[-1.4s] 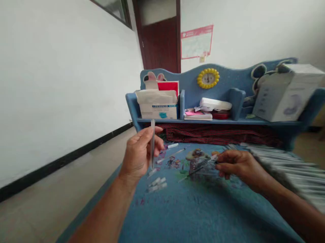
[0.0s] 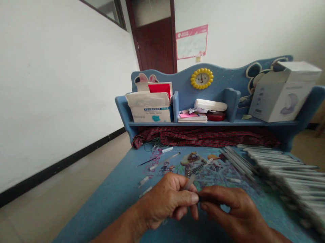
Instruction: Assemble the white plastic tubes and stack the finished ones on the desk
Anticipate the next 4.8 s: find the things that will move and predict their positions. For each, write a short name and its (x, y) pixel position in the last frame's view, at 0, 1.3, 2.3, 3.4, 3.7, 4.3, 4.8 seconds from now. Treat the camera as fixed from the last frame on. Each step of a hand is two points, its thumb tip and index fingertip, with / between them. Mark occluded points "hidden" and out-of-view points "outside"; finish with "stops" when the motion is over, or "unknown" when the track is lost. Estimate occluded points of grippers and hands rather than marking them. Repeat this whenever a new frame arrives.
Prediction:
translucent white pen tube: (189, 184) (201, 189) (200, 199) (200, 202) (201, 201) (198, 201) (200, 188)
small black end plug: (200, 198) (208, 184) (205, 198) (205, 201) (205, 199) hidden hidden
left hand: (199, 200)/(199, 203) (205, 195)/(203, 214) (203, 206)/(195, 226) (204, 211)/(191, 227) (201, 212)/(193, 226) (202, 220)/(200, 217) (186, 196)/(185, 196)
right hand: (203, 206)/(198, 211) (211, 188)/(208, 185) (209, 205)/(208, 208) (206, 205)/(208, 212) (205, 200)/(209, 209) (203, 200)/(216, 220) (211, 182)/(222, 206)

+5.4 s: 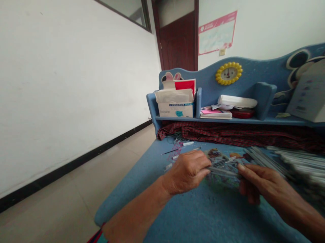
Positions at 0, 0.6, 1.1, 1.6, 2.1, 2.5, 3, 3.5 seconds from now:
translucent white pen tube: (223, 172) (225, 172) (223, 176) (218, 170) (215, 174) (209, 175) (210, 170) (212, 171)
white pen cap: (169, 166) (169, 166) (169, 166) (169, 166) (179, 159) (188, 153) (195, 158) (200, 162)
left hand: (211, 171)/(210, 172) (211, 174)/(208, 177) (215, 180)/(211, 181) (173, 159)/(172, 159) (172, 166)/(174, 165) (191, 151)/(191, 149) (197, 156)/(194, 155) (201, 161)/(199, 159)
right hand: (236, 168)/(242, 190) (237, 167)/(248, 192) (232, 178)/(234, 184) (229, 183)/(231, 191) (225, 187)/(229, 196) (221, 190)/(225, 201) (223, 186)/(224, 195) (226, 182)/(230, 193)

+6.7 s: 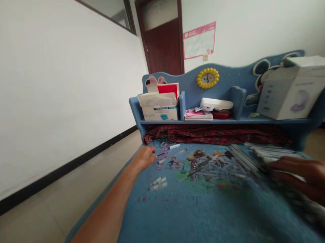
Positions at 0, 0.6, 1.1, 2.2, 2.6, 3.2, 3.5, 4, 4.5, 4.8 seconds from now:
translucent white pen tube: hidden hidden hidden (234, 157) (188, 163) (159, 144) (158, 144) (161, 145) (163, 146) (167, 150)
thin black pen refill: (191, 173) (191, 173) (191, 173) (191, 173) hidden hidden hidden hidden hidden (199, 166)
left hand: (155, 156)/(155, 158) (164, 165)/(163, 168) (170, 171)/(168, 174) (180, 173)/(180, 176) (196, 171)/(196, 171) (165, 145)/(164, 145) (163, 145)/(162, 145) (166, 146)/(165, 147) (169, 147)/(167, 150) (171, 149)/(171, 153)

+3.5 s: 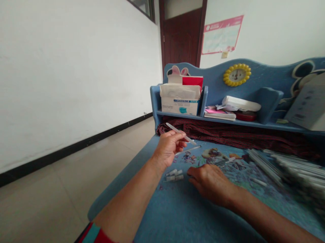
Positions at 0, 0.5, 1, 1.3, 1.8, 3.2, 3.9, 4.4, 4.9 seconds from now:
translucent white pen tube: (180, 134) (183, 135) (185, 137) (188, 141) (192, 142) (198, 146) (200, 146) stops
bunch of translucent pen tubes: (265, 165) (265, 165) (265, 165) hidden hidden (253, 150) (254, 150) (256, 151) hidden
left hand: (186, 136)/(184, 135) (188, 137)/(187, 138) (191, 139)/(189, 141) (191, 141)/(193, 144) (194, 143)/(196, 146) (195, 143)/(202, 145) (199, 143)/(205, 147) stops
right hand: (195, 177)/(194, 181) (211, 171)/(209, 176) (212, 178)/(208, 181) (244, 167)/(242, 168) (246, 172)/(240, 168) (258, 157)/(255, 155) (252, 155)/(254, 150) (256, 154)/(258, 150) unknown

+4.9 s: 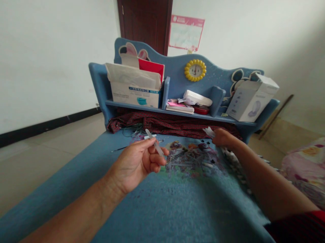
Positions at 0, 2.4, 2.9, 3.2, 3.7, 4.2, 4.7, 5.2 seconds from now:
translucent white pen tube: (156, 144) (153, 142) (154, 142) (155, 143) (154, 143) (160, 151) (164, 155) (168, 160)
small black end plug: hidden hidden hidden hidden hidden (198, 157) (193, 163) (181, 172)
left hand: (156, 142)/(160, 147) (154, 142)/(157, 144) (156, 143)/(159, 145) (155, 143)/(158, 145) (154, 143)/(158, 144) (160, 148)/(164, 153) (167, 152)/(167, 156) (170, 154)/(171, 158)

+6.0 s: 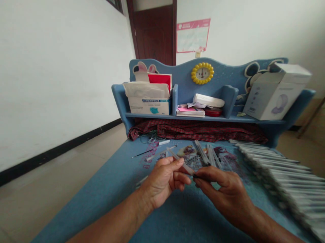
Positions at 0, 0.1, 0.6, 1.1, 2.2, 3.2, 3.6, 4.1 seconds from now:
left hand: (184, 161)/(186, 163) (184, 161)/(186, 163) (186, 161)/(187, 163) (188, 164)/(186, 164) (189, 167)/(186, 167) (190, 167)/(183, 164) (190, 166)/(183, 164) (188, 164)/(182, 162)
right hand: (198, 182)/(194, 182) (198, 182)/(193, 182) (200, 181)/(195, 183) (202, 180)/(196, 182) (201, 183)/(197, 187) (198, 175)/(197, 193) (197, 177)/(197, 196) (197, 180)/(198, 193)

